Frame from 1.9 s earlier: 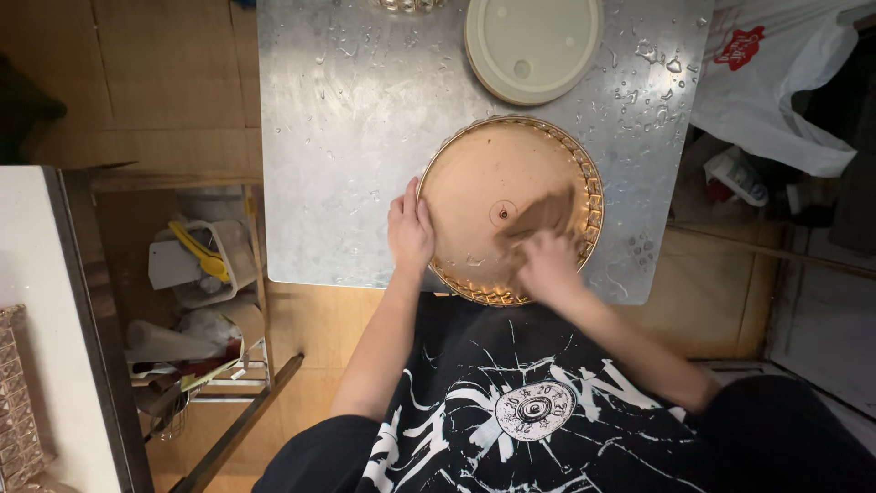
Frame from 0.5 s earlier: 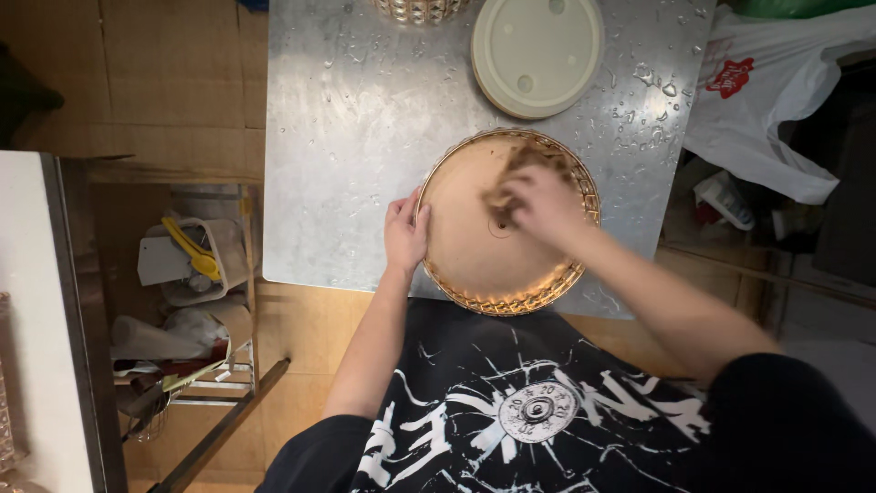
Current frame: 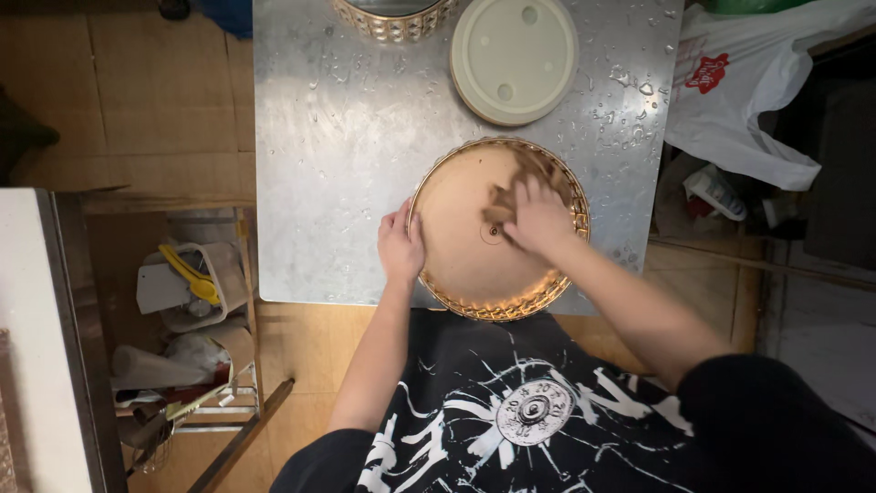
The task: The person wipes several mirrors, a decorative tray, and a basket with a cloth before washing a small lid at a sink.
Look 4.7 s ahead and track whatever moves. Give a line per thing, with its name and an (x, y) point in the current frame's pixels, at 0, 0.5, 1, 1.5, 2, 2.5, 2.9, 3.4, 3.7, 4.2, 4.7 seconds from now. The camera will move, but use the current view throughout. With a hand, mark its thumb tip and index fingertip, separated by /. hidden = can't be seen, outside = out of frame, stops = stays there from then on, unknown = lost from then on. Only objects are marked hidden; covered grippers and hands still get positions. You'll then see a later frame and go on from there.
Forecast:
large round gold-rimmed mirror tray: (498, 229) (498, 229) (500, 232) (499, 229) (497, 231) (504, 230) (498, 235) (498, 232) (493, 231) (454, 251) (348, 193)
brown cloth: (520, 192) (482, 224) (486, 248) (502, 212) (491, 263) (566, 234) (676, 268) (670, 295) (639, 362) (570, 307) (461, 241)
left hand: (417, 216)/(411, 200) (416, 215)/(410, 200) (418, 216)/(413, 201) (417, 215)/(413, 199) (416, 216)/(411, 200) (443, 238)/(441, 221) (529, 314)/(532, 298) (506, 336)/(511, 314) (478, 319)/(479, 318) (441, 285)/(436, 285) (240, 206)/(278, 202)
right hand: (509, 228)/(522, 183) (477, 218)/(488, 207) (448, 237)/(451, 208) (505, 223)/(496, 195) (481, 290)/(476, 262) (570, 243)/(589, 212) (683, 272)/(705, 248) (678, 298)/(714, 277) (644, 371)/(679, 354) (581, 317)/(604, 302) (479, 231)/(506, 215)

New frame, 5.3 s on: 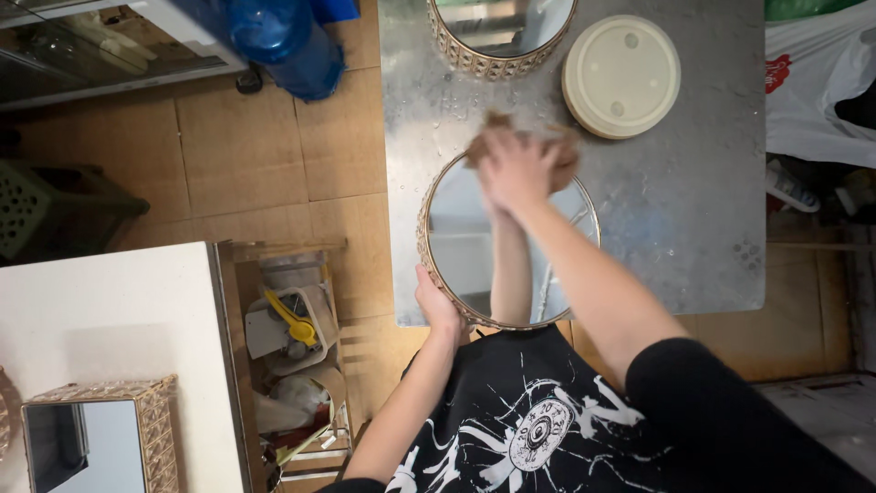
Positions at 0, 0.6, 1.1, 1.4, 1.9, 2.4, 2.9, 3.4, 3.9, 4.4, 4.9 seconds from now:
large round gold-rimmed mirror tray: (509, 238) (518, 229) (514, 225) (514, 219) (511, 227) (522, 223) (517, 204) (497, 186) (520, 188) stops
brown cloth: (523, 153) (528, 229) (517, 274) (600, 209) (552, 214) (453, 218) (530, 156) (689, 318) (714, 300) (774, 295) (766, 265)
round wooden lid with cream underside: (621, 77) (621, 77) (621, 77) (621, 77) (621, 77) (621, 77) (621, 77) (621, 77) (621, 77) (617, 79) (683, 159)
left hand: (416, 270)/(445, 264) (423, 254)/(451, 244) (420, 251)/(444, 242) (425, 243)/(449, 234) (430, 259)/(449, 253) (436, 256)/(456, 251) (443, 258)/(460, 252) (408, 218)/(429, 214) (429, 241)/(422, 231) (596, 121)/(586, 139) (620, 177)/(611, 177)
right hand: (485, 161)/(489, 129) (503, 251)/(490, 236) (484, 321)/(477, 298) (588, 225)/(589, 203) (561, 189)/(589, 166) (453, 243)/(445, 220) (520, 174)/(528, 144) (676, 322)/(701, 299) (698, 290)/(720, 266) (771, 292)/(770, 275) (767, 258)/(760, 240)

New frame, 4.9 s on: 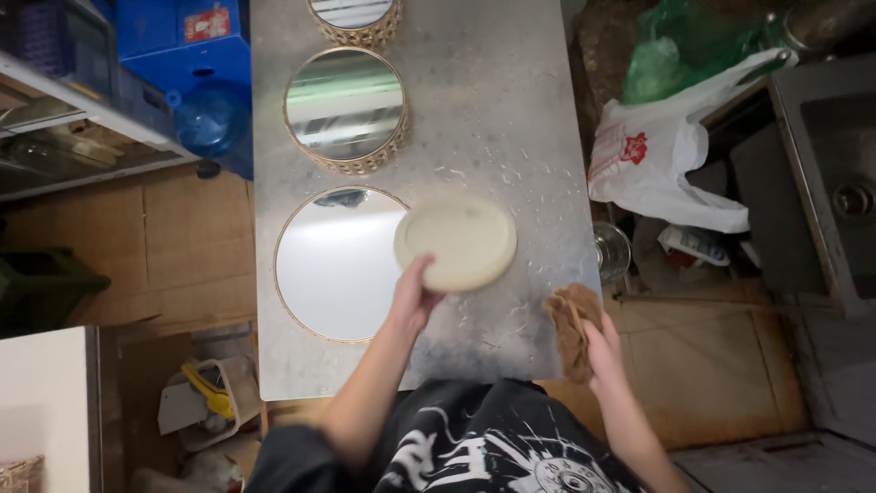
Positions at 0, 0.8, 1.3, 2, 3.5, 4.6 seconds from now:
brown cloth: (574, 329) (361, 343) outside hidden hidden hidden
round wooden lid with cream underside: (456, 242) (175, 490) outside (614, 335) outside outside
left hand: (429, 255)/(435, 253) (221, 478)/(225, 462) outside (531, 348)/(530, 317) outside/(860, 199) outside
right hand: (585, 321)/(586, 303) (370, 314)/(363, 303) (213, 382)/(225, 365) (653, 361)/(666, 306) outside outside

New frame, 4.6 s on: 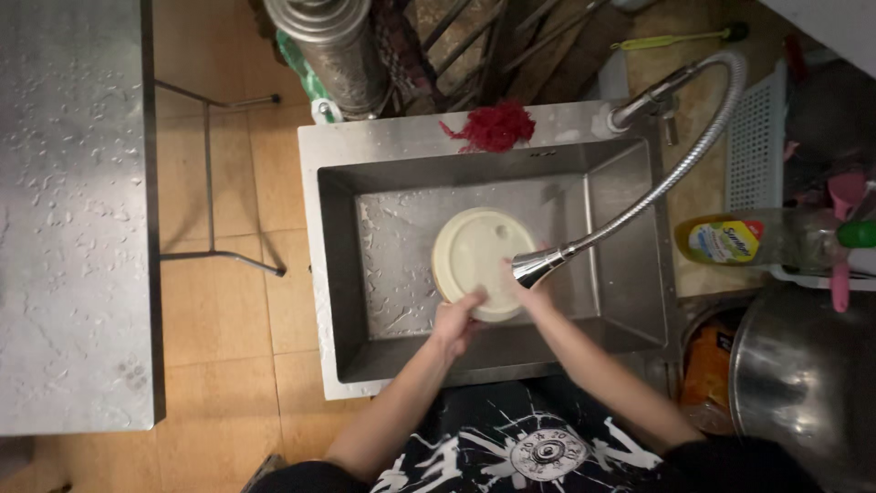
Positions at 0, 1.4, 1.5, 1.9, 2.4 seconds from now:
round wooden lid with cream underside: (483, 264) (456, 257) (470, 253) (513, 283) (392, 269)
left hand: (482, 294)/(482, 288) (445, 248)/(451, 248) (456, 248)/(469, 249) (482, 283)/(501, 278) (377, 292)/(378, 278)
right hand: (503, 260)/(522, 250) (481, 288)/(487, 255) (489, 295)/(483, 263) (524, 305)/(522, 293) (534, 224)/(517, 230)

